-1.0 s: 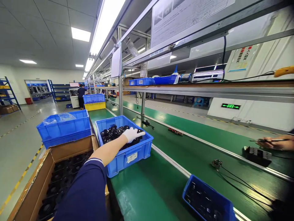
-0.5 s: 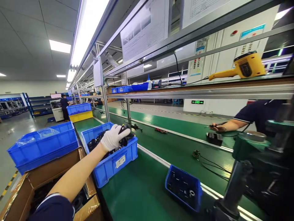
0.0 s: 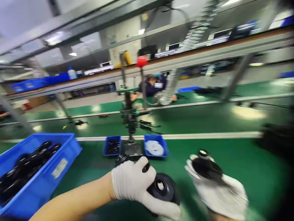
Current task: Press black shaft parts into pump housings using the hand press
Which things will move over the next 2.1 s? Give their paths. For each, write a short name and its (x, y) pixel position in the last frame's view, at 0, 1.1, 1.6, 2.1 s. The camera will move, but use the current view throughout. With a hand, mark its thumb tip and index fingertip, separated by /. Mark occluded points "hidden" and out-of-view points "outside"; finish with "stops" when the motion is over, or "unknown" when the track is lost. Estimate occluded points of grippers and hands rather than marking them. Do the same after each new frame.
bunch of black shaft parts: (152, 179) (195, 155) stops
left hand: (162, 209)/(161, 184) (188, 158)/(187, 147) (186, 152)/(185, 145) (189, 143)/(187, 137)

